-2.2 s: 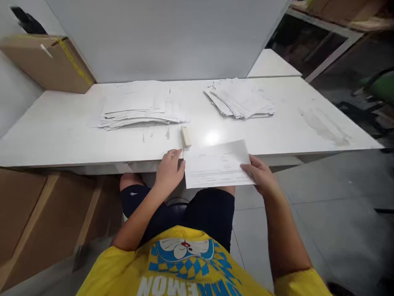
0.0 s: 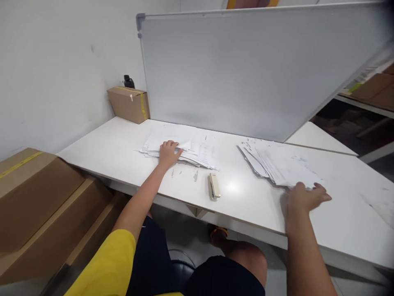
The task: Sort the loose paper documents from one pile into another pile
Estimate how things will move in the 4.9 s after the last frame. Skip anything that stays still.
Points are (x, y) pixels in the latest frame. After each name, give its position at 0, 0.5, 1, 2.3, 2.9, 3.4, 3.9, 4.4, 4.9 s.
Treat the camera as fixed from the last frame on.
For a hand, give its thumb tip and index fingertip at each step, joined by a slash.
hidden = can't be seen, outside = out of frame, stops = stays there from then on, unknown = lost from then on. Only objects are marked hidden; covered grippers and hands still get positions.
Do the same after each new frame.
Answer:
white sheets with centered text: (182, 144) (177, 137) (178, 136) (181, 144) (168, 134) (187, 156) (215, 194) (267, 215) (283, 190)
left hand: (181, 149)/(179, 145) (174, 146)/(176, 140) (164, 149)/(168, 139) (167, 151)/(172, 143) (159, 143)/(160, 142) (155, 162)/(166, 153) (195, 193)/(192, 176) (240, 196)/(243, 189) (261, 184)/(245, 169)
right hand: (297, 185)/(311, 183) (297, 185)/(306, 183) (304, 188)/(306, 180) (184, 162)/(183, 155) (186, 167)/(183, 167) (207, 169)/(200, 160) (254, 213)/(248, 198) (289, 233)/(285, 222) (334, 224)/(328, 213)

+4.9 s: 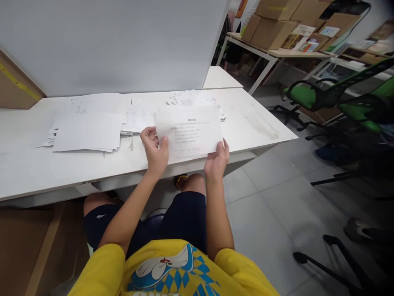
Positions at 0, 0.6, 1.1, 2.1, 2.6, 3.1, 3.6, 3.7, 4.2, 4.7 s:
cream stapler: (149, 150) (149, 150) (152, 149) (151, 150) (151, 150) (148, 150) (142, 151) (141, 153) (137, 153) (137, 153)
white sheets with centered text: (189, 133) (196, 136) (179, 170) (178, 164) (179, 163) (208, 103) (198, 107) (197, 110) stops
white sheets with round stamp: (87, 132) (87, 132) (87, 132) (87, 132) (87, 132) (87, 132) (87, 132) (87, 132) (87, 132) (95, 139)
left hand: (169, 135)/(156, 127) (175, 139)/(162, 122) (154, 147)/(156, 139) (155, 149)/(161, 140) (155, 148)/(161, 142) (153, 147)/(159, 143) (152, 148)/(158, 146) (151, 149)/(158, 147) (113, 151)/(115, 141) (102, 156)/(98, 141)
right hand: (219, 142)/(218, 137) (215, 136)/(213, 136) (202, 163)/(200, 163) (202, 159)/(202, 160) (204, 160)/(204, 160) (227, 113)/(227, 111) (205, 119)/(211, 116) (204, 119)/(213, 118) (195, 121)/(203, 112) (194, 119)/(200, 110)

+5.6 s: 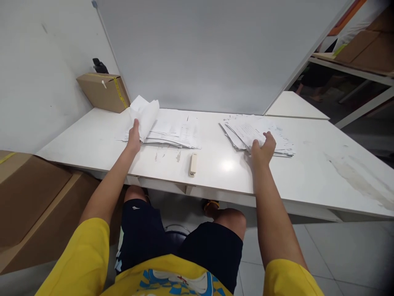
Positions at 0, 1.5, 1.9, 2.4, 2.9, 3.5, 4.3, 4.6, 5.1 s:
white sheets with round stamp: hidden (146, 154) (155, 159) (190, 199) (223, 198) (225, 197) (258, 136) stops
right hand: (255, 141)/(263, 132) (182, 163)/(182, 159) (175, 166)/(177, 161) (215, 205)/(214, 197) (247, 207)/(246, 199) (254, 208)/(254, 199) (267, 143)/(272, 143) (267, 177)/(272, 171) (261, 192)/(262, 181)

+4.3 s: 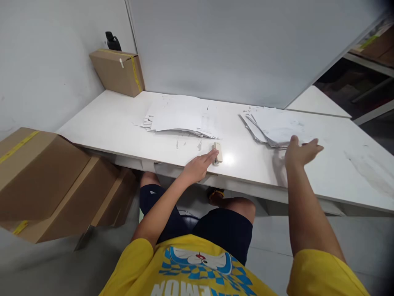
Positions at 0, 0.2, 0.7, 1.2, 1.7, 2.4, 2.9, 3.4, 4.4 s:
blank white paper sheets: (177, 115) (177, 115) (174, 114) (172, 149) (169, 187) (175, 174) (141, 180) (153, 154) (172, 158)
single white paper sheet: hidden hidden hidden hidden hidden hidden hidden (184, 110) (193, 112)
left hand: (205, 166)/(219, 150) (181, 145)/(184, 128) (164, 132)/(166, 120) (150, 146)/(148, 138) (176, 191)/(175, 190) (172, 189)/(169, 181) (122, 201)/(100, 186) (150, 173)/(149, 166) (180, 178)/(176, 173)
right hand: (293, 134)/(297, 136) (288, 168)/(292, 163) (281, 182)/(280, 172) (268, 186)/(266, 178) (193, 196)/(195, 176) (180, 206)/(178, 194) (159, 154)/(152, 149) (204, 103)/(206, 95) (184, 172)/(183, 173)

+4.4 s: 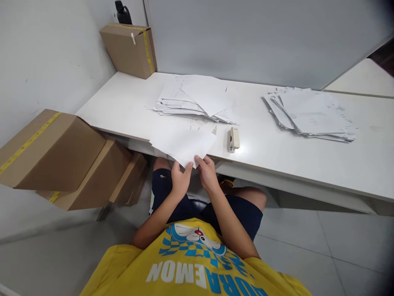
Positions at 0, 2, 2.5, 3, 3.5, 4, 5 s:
blank white paper sheets: (183, 141) (200, 131) (202, 131) (202, 131) (193, 153) (203, 148) (203, 114)
left hand: (191, 161)/(187, 157) (218, 246)/(223, 216) unknown
right hand: (195, 155)/(194, 157) (207, 140)/(203, 143) (207, 140)/(203, 143) (207, 141)/(203, 144) (214, 161)/(210, 156) (223, 159)/(217, 151) (229, 132)/(224, 129)

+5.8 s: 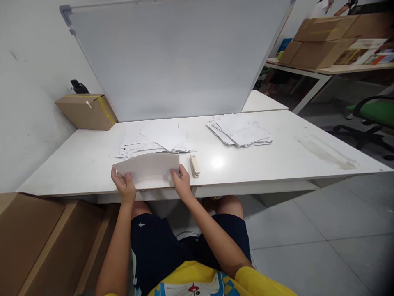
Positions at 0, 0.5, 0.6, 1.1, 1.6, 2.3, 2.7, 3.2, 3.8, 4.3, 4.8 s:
blank white paper sheets: (147, 167) (151, 172) (164, 184) (223, 192) (224, 192) (237, 186) (276, 142) (243, 131) stops
single white paper sheet: (164, 135) (164, 135) (164, 135) (164, 135) (164, 135) (164, 135) (164, 135) (164, 135) (165, 140) (162, 139) (147, 135)
left hand: (129, 173)/(114, 166) (131, 177)/(123, 172) (142, 188)/(131, 178) (192, 171)/(194, 161) (204, 163)/(205, 155) (202, 163)/(206, 163) (201, 161)/(204, 163) (200, 162)/(204, 165) (164, 154)/(167, 147) (148, 140)/(149, 143) (135, 141)/(132, 140)
right hand: (173, 169)/(171, 169) (182, 176)/(178, 178) (194, 188)/(190, 188) (248, 198)/(243, 195) (246, 193)/(241, 190) (258, 189)/(252, 187) (280, 156)/(287, 160) (245, 145)/(250, 144) (241, 147)/(245, 143) (241, 148)/(244, 144) (240, 146)/(241, 143)

